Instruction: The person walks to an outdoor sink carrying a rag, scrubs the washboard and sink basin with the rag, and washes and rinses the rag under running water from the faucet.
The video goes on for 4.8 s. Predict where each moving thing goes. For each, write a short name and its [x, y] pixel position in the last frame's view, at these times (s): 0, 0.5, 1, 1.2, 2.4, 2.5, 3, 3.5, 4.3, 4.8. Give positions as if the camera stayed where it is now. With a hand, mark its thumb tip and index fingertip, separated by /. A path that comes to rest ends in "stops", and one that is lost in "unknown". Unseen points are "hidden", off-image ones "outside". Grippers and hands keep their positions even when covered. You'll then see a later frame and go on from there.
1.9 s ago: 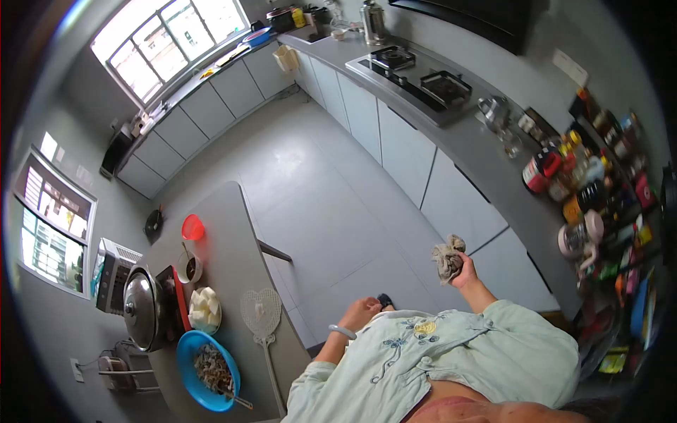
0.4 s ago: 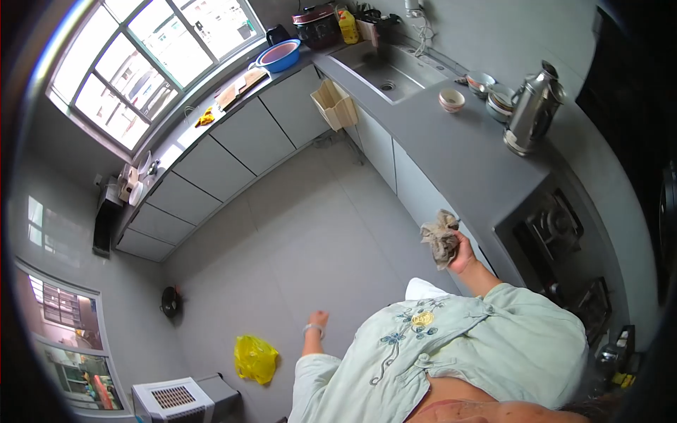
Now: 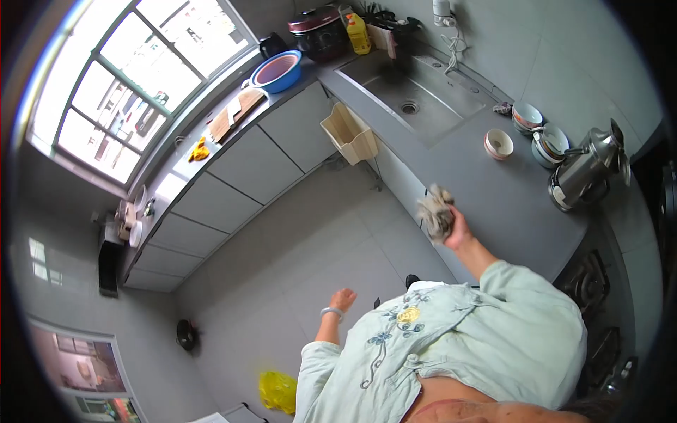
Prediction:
gray-beige rag: [436, 214] [366, 108] [349, 67] [346, 46] [348, 36] [349, 35] [362, 34] [380, 59] [427, 246] [412, 392]
left hand: [355, 292]/[351, 292] [291, 261]/[290, 264] [297, 76]/[298, 78] [321, 32]/[324, 31] [342, 26]/[354, 18] [342, 27]/[354, 18] [341, 22]/[347, 13] [325, 95]/[329, 93] [358, 167]/[362, 168] [428, 263]/[432, 263]
right hand: [447, 204]/[434, 200] [376, 101]/[366, 99] [359, 61]/[351, 61] [355, 43]/[347, 41] [355, 31]/[349, 29] [356, 31]/[351, 29] [370, 33]/[363, 31] [389, 61]/[384, 57] [419, 261]/[436, 249] [396, 398]/[416, 394]

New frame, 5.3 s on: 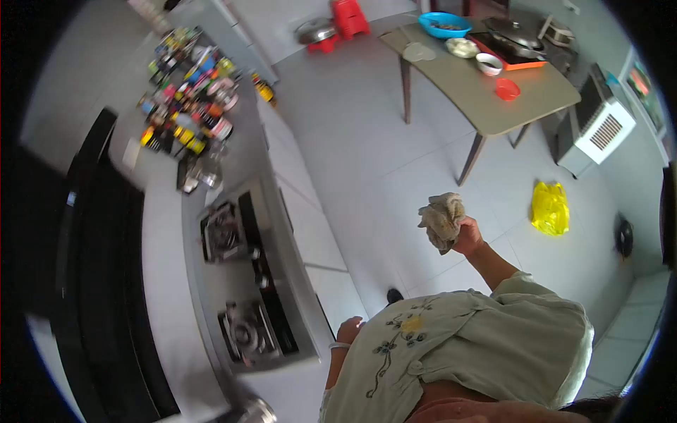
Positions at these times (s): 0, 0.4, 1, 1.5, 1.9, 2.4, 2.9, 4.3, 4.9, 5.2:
gray-beige rag: [442, 221] [416, 138] [351, 51] [351, 25] [367, 4] outside outside outside outside outside
left hand: [365, 322]/[361, 318] [347, 206]/[346, 204] [304, 172]/[303, 177] [300, 77]/[298, 80] [311, 63]/[311, 65] [329, 39]/[328, 41] [383, 10]/[383, 12] outside outside outside
right hand: [460, 220]/[435, 206] [429, 136]/[412, 126] [358, 49]/[349, 51] [355, 24]/[352, 24] [370, 3]/[369, 3] outside outside outside outside outside

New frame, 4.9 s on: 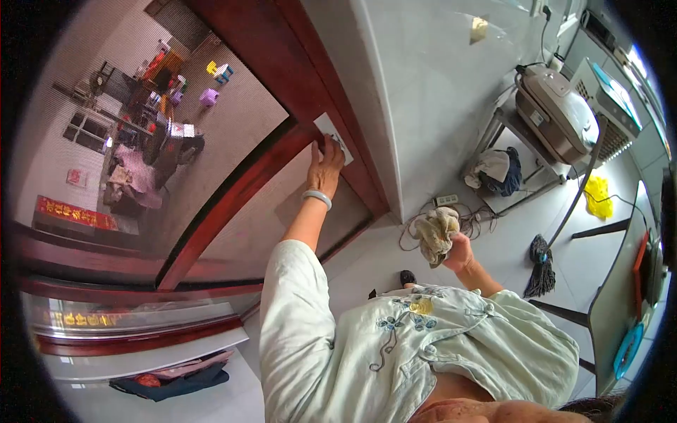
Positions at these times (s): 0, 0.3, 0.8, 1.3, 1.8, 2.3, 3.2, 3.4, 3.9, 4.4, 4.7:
gray-beige rag: [435, 234] [415, 228] [365, 210] [283, 180] [234, 153] [232, 110] [253, 77] [261, 63] [271, 39] [275, 25] [285, 24]
red-framed glass sliding door: [227, 185] [215, 198] [185, 236] [171, 264] [163, 292] [156, 269] hidden hidden hidden hidden [245, 32]
left hand: [332, 169]/[338, 148] [318, 181]/[323, 164] [274, 237]/[270, 221] [284, 237]/[280, 238] [281, 229]/[277, 233] [262, 228]/[261, 234] [239, 179]/[237, 184] [226, 146]/[225, 150] [243, 98]/[243, 101] [248, 68]/[247, 70] [283, 35]/[284, 36]
right hand: [453, 235]/[435, 220] [433, 226]/[411, 214] [379, 206]/[359, 204] [293, 171]/[279, 176] [238, 144]/[231, 151] [235, 104]/[228, 111] [256, 73]/[252, 76] [265, 60]/[261, 61] [275, 36]/[273, 37] [276, 24]/[276, 24] [285, 23]/[286, 22]

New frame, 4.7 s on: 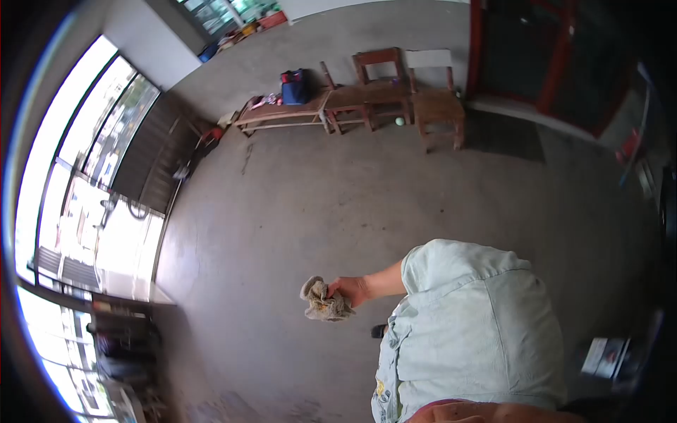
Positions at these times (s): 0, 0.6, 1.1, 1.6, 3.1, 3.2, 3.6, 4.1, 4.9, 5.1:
gray-beige rag: [325, 300] [312, 302] [262, 349] [197, 392] outside outside outside outside [139, 422] [137, 419]
left hand: [324, 364]/[324, 366] [377, 367]/[378, 369] outside outside outside outside outside outside outside [136, 419]/[133, 417]
right hand: [325, 296]/[315, 302] [313, 298]/[303, 307] [261, 341]/[253, 347] [191, 385]/[193, 391] outside outside outside outside [136, 420]/[137, 419] [135, 417]/[137, 417]

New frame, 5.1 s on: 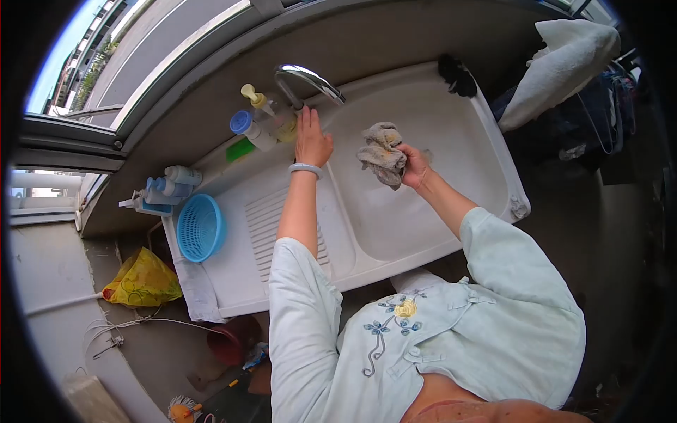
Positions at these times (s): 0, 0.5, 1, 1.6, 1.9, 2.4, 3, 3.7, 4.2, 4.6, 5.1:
gray-beige rag: [382, 154] [356, 142] [340, 170] [283, 233] [267, 219] [280, 238] [285, 218] [281, 202] [294, 230] [288, 223] [285, 199]
left hand: [326, 133]/[315, 111] [319, 134]/[318, 125] [275, 170]/[272, 161] [238, 290]/[231, 289] stops
right hand: [396, 145]/[378, 142] [367, 131]/[354, 132] [350, 162]/[336, 160] [294, 242]/[287, 236] [267, 216]/[266, 210] [282, 250]/[278, 243] [280, 229]/[283, 223] [269, 195]/[275, 190] [299, 242]/[297, 236] [293, 240]/[294, 235] [278, 170]/[287, 165]

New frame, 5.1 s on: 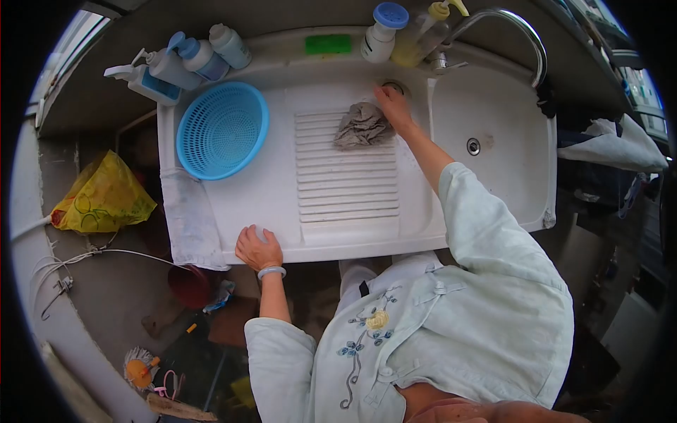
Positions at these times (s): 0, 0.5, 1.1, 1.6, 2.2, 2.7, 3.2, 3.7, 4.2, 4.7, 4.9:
gray-beige rag: [363, 126] [350, 119] [348, 130] [353, 142] [362, 137] [351, 132] [358, 127] [323, 139] [368, 154] [351, 153] [337, 124]
right hand: [374, 90]/[378, 88] [349, 127]/[337, 107] [332, 140]/[333, 126] [349, 125]/[350, 113] [360, 133]/[355, 116] [338, 132]/[340, 117] [326, 131]/[323, 120] [303, 137]/[307, 126] [360, 179]/[361, 170] [344, 161]/[342, 154] [329, 121]/[331, 111]

